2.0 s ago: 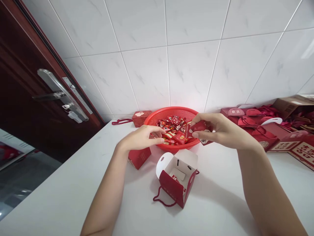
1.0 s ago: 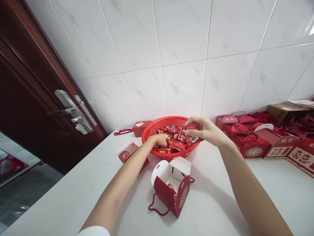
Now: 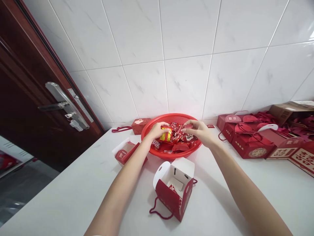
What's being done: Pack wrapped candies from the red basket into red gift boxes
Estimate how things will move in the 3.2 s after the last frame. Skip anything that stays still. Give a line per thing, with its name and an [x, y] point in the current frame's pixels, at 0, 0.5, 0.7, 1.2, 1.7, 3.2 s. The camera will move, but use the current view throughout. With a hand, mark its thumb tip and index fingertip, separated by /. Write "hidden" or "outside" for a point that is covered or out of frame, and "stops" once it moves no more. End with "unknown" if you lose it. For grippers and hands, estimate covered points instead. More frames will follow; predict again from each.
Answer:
yellow wrapped candy: [166, 136] [163, 144] stops
left hand: [168, 130]/[170, 126] [158, 130]/[162, 129] [161, 135]/[160, 135] [163, 136]/[161, 137] [160, 130]/[165, 126] [171, 124]/[167, 124]

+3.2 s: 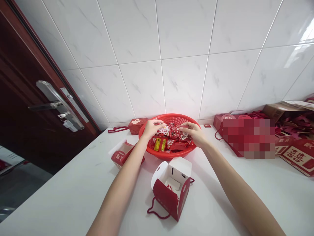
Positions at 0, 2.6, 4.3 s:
bunch of red wrapped candies: [184, 134] [166, 191] hidden
left hand: [168, 124]/[165, 124] [156, 195]/[164, 170] [173, 196]/[164, 180]
right hand: [178, 128]/[181, 129] [170, 164]/[171, 166] [175, 182]/[181, 177]

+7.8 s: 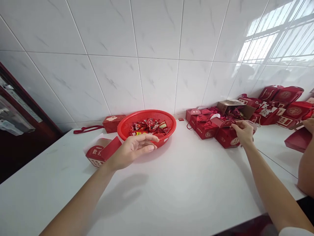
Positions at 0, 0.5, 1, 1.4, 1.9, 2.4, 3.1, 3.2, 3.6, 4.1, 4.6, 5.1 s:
red gift box with double-happiness panel: [102, 152] [102, 152] [104, 156] [132, 176] [144, 176] [147, 174] [147, 166] [149, 165] stops
left hand: [156, 146]/[159, 142] [113, 133]/[112, 129] [107, 148]/[104, 155] [128, 166]/[138, 156] [136, 182]/[147, 152] [128, 195]/[148, 152] [131, 170]/[140, 149] [130, 153]/[137, 140] [150, 145]/[155, 142] [151, 146]/[151, 141] [153, 144]/[151, 144] [148, 121]/[148, 126]
right hand: [229, 122]/[233, 123] [223, 122]/[224, 123] [190, 142]/[190, 144] [162, 155]/[158, 157] [154, 168]/[159, 168] [162, 180]/[164, 168] [165, 154]/[163, 147] [166, 139]/[164, 138] [153, 120]/[155, 122] [154, 124]/[155, 125] [155, 124]/[156, 126] [157, 118]/[158, 120]

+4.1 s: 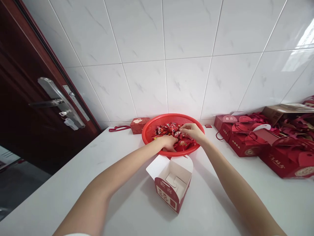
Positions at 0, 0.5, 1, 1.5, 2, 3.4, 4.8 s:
bunch of red and white candy packets: hidden hidden [181, 130] [176, 133] [183, 122] [190, 122] [195, 122]
left hand: [175, 155]/[175, 149] [177, 152]/[174, 152] [172, 126]/[172, 131] [173, 122]/[171, 129] [171, 122]/[174, 133] [185, 139]/[185, 136] [184, 145]/[190, 138]
right hand: [179, 131]/[180, 132] [180, 131]/[181, 133] [182, 125]/[183, 127] [177, 132]/[180, 132] [184, 122]/[183, 123] [190, 121]/[193, 120] [192, 117]/[195, 119]

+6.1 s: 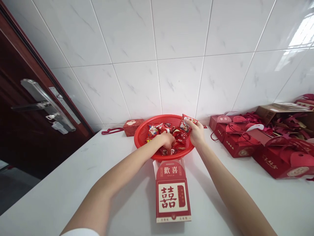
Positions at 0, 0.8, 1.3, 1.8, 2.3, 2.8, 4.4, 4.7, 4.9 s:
red gift box with double-happiness panel: [173, 191] [173, 191] [173, 191] [173, 191] [173, 191] [173, 191] [175, 181] [168, 194] [167, 194]
bunch of red and white candy packets: [188, 123] [188, 123] [188, 124] [187, 124] [181, 130] [187, 130] [193, 141] [181, 161] [182, 164]
left hand: [168, 156]/[171, 149] [170, 141]/[173, 139] [170, 140]/[174, 137] [172, 128]/[173, 123] [161, 130]/[160, 124] [169, 146]/[168, 139] [174, 194]/[181, 197] [168, 187]/[172, 196] [166, 180]/[177, 183]
right hand: [184, 119]/[187, 120] [184, 119]/[186, 121] [183, 120]/[186, 120] [185, 116]/[187, 119] [177, 121]/[178, 123] [179, 123]/[179, 125] [187, 134]/[189, 139] [173, 160]/[179, 158] [172, 164]/[177, 162]

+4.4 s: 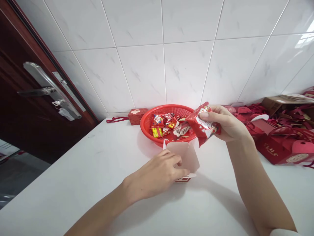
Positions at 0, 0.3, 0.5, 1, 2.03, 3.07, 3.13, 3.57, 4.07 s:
red gift box with double-happiness panel: [182, 163] [177, 171] [176, 172] [174, 174] [175, 175] [176, 173] stops
bunch of red and white candy packets: [202, 125] [190, 142] [190, 146] [187, 150] [173, 170] [176, 171] stops
small red wrapped candy: hidden hidden hidden hidden hidden hidden hidden [183, 132] [174, 142]
left hand: [181, 173]/[187, 176] [177, 165]/[180, 173] [175, 160]/[185, 163] [177, 185]/[181, 142] [170, 190]/[176, 138] [179, 130]/[184, 127] [180, 129]/[186, 129] [182, 138]/[183, 137] [175, 146]/[178, 139]
right hand: [200, 115]/[200, 121] [185, 139]/[189, 139] [183, 143]/[186, 143] [176, 155]/[185, 149] [173, 175]/[175, 169] unknown

